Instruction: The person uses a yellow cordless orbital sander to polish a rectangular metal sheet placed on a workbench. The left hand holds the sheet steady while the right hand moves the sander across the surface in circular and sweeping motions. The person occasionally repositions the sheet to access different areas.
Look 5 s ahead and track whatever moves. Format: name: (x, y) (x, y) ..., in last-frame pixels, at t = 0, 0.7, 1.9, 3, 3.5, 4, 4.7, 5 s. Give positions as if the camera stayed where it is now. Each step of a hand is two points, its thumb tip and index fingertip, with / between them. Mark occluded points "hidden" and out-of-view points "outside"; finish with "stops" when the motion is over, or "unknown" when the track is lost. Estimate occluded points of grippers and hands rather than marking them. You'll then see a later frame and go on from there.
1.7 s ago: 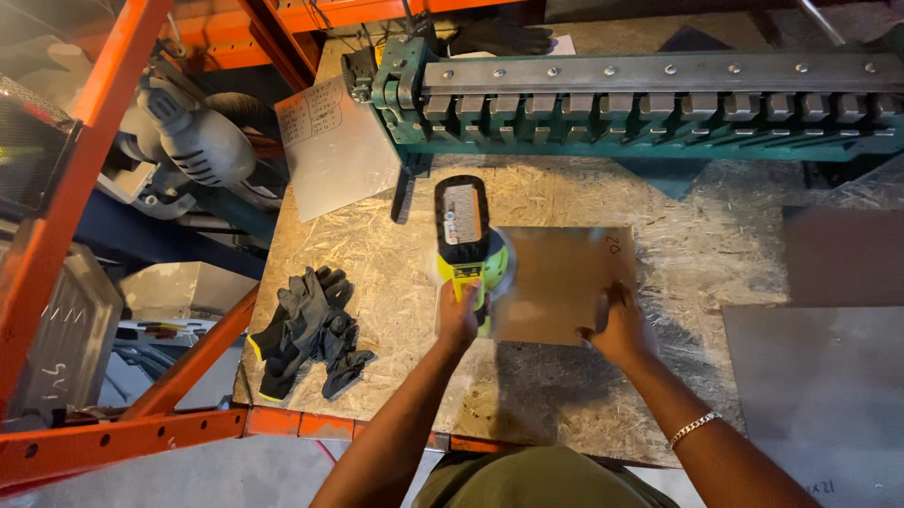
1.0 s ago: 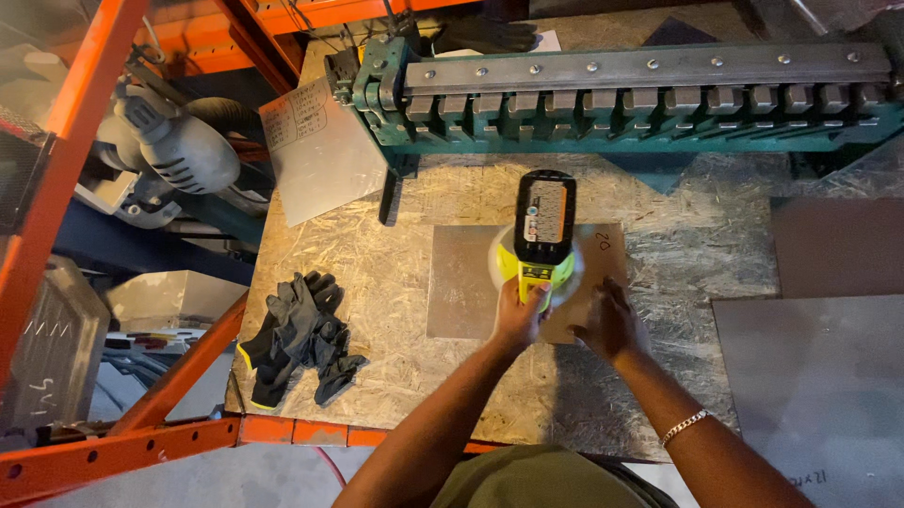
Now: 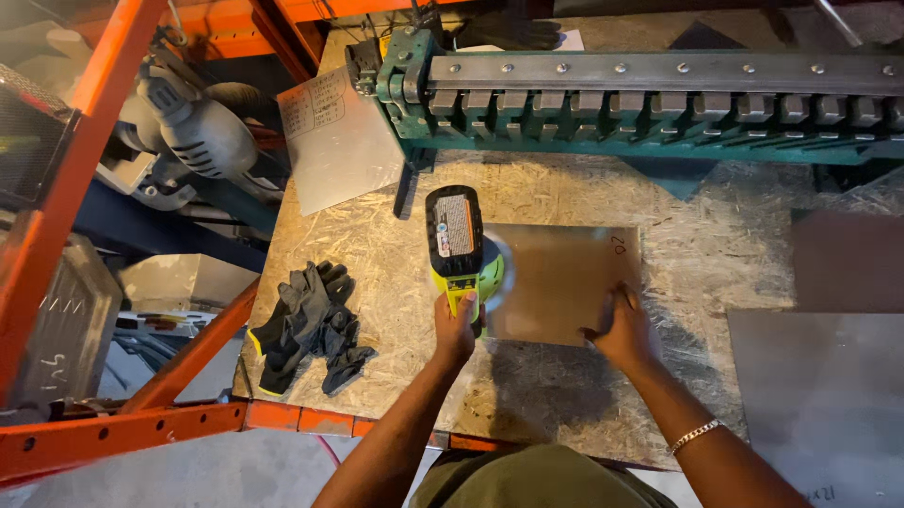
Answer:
left hand: (470, 289)/(476, 299) (531, 289)/(531, 299) (466, 303)/(472, 314) (558, 311)/(554, 321) (491, 314)/(495, 323) (447, 331)/(456, 343) (514, 335)/(513, 347) (563, 334)/(556, 343)
right hand: (582, 334)/(610, 290) (585, 341)/(610, 292) (579, 336)/(609, 291) (581, 334)/(607, 290) (577, 337)/(608, 293) (582, 333)/(606, 292) (629, 315)/(622, 312) (628, 304)/(614, 275)

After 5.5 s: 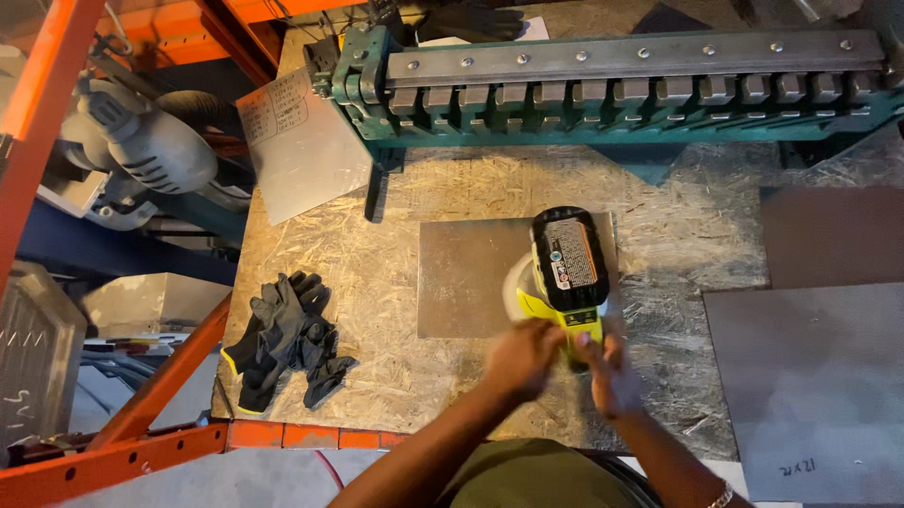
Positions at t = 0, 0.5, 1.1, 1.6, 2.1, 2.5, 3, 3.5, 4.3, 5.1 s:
left hand: (562, 326)/(561, 357) (457, 319)/(449, 301) (464, 328)/(449, 295) (468, 329)/(452, 294) (468, 329)/(451, 294) (466, 329)/(451, 293) (466, 330)/(452, 293) (463, 330)/(450, 294) (466, 328)/(451, 291) (451, 328)/(451, 293)
right hand: (579, 332)/(570, 327) (582, 360)/(587, 373) (597, 283)/(600, 306) (580, 251)/(586, 275) (589, 239)/(593, 264) (576, 261)/(583, 286) (554, 271)/(573, 272) (578, 341)/(586, 345) (548, 254)/(568, 256) (593, 253)/(612, 260)

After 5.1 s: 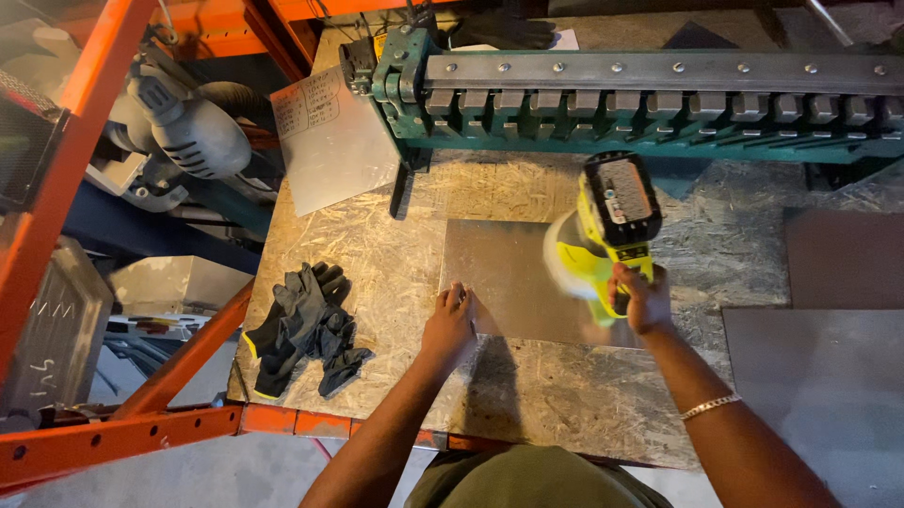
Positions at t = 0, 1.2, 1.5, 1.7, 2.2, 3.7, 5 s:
left hand: (468, 327)/(470, 292) (469, 336)/(468, 299) (469, 331)/(471, 313) stops
right hand: (613, 261)/(632, 270) (489, 245)/(504, 273) (478, 245)/(497, 272) (498, 252)/(515, 274) (605, 263)/(619, 266) (604, 289)/(603, 301) (599, 297)/(607, 307)

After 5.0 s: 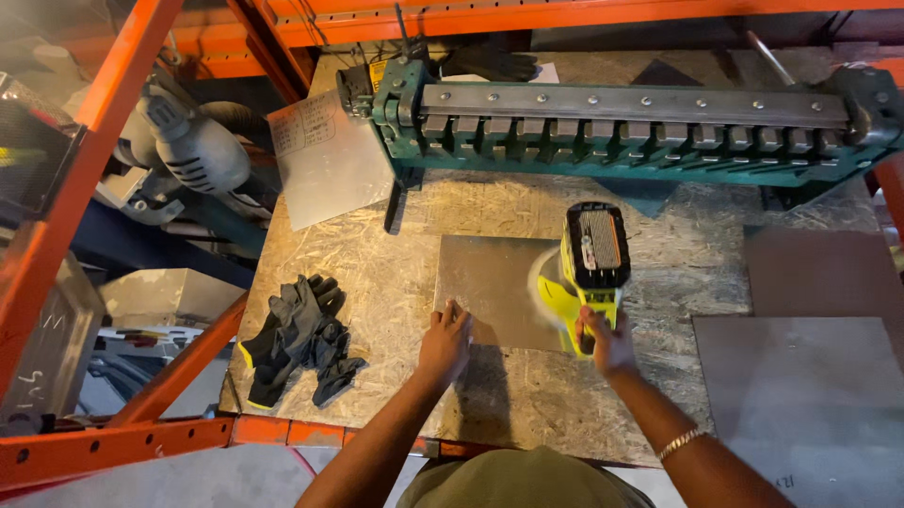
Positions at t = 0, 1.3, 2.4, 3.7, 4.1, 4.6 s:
left hand: (466, 335)/(467, 322) (466, 341)/(466, 323) (473, 342)/(466, 315) (483, 355)/(470, 320) (488, 363)/(468, 323) (490, 367)/(471, 340)
right hand: (581, 305)/(589, 315) (591, 307)/(596, 320) (466, 262)/(483, 287) (578, 282)/(595, 289) (512, 278)/(527, 285) (468, 283)/(481, 295)

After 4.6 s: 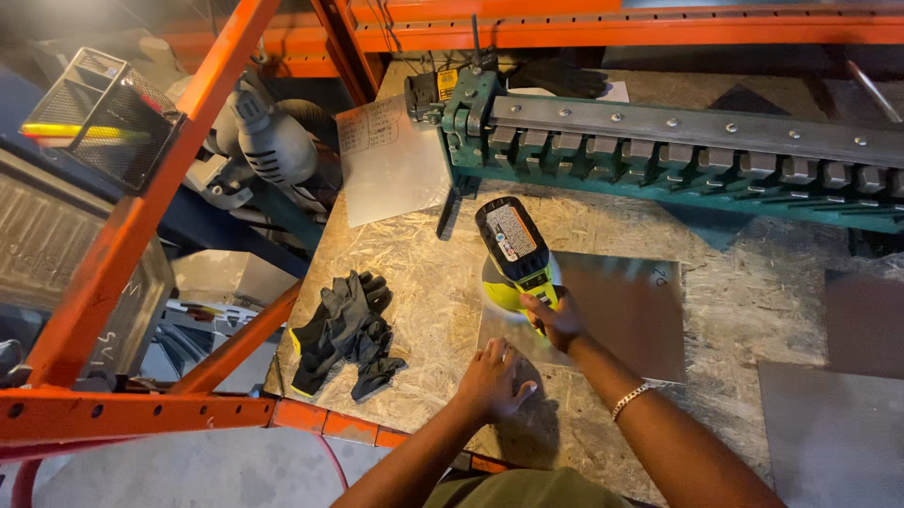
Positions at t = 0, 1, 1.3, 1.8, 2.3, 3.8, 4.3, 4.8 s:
left hand: (535, 385)/(516, 355) (533, 398)/(518, 362) (535, 402)/(519, 361) (534, 398)/(520, 353) (529, 396)/(506, 352) (521, 396)/(510, 365) (523, 393)/(510, 358) (514, 347)/(513, 330)
right hand: (521, 297)/(533, 310) (677, 328)/(679, 348) (666, 351)/(668, 376) (589, 332)/(595, 337) (521, 316)/(530, 327) (656, 372)/(655, 389) (581, 352)/(596, 352) (522, 342)/(532, 349)

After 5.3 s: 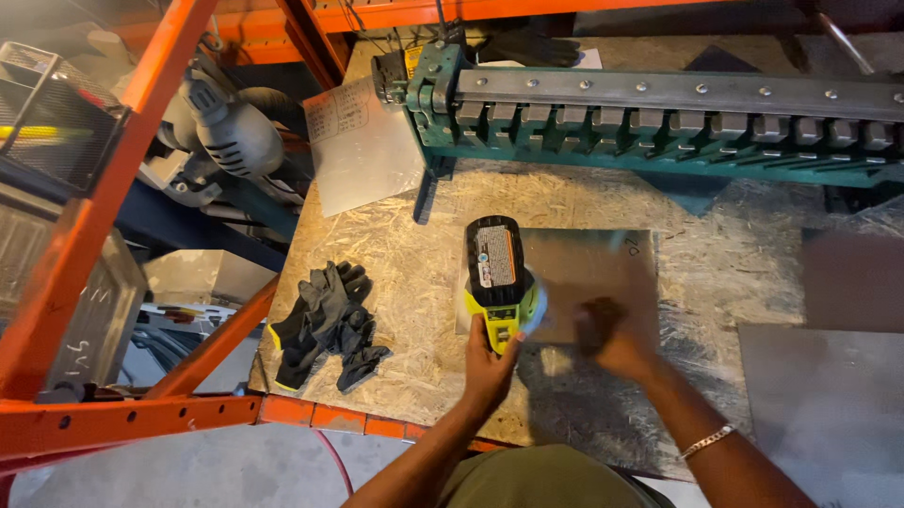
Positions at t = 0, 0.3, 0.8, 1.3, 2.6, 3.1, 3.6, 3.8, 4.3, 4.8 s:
left hand: (525, 337)/(507, 327) (514, 334)/(504, 339) (489, 344)/(483, 351) (497, 292)/(491, 305) (515, 351)/(509, 362) (507, 296)/(502, 304) (548, 266)/(542, 272) (574, 271)/(567, 276) (562, 290)/(555, 298) (494, 266)/(492, 279)
right hand: (570, 328)/(573, 312) (604, 344)/(606, 308) (597, 322)/(606, 311) (598, 319)/(603, 313) (598, 324)/(602, 314) (593, 327)/(604, 317) (612, 332)/(607, 309) (621, 330)/(607, 316) (617, 330)/(600, 314) (613, 343)/(601, 326)

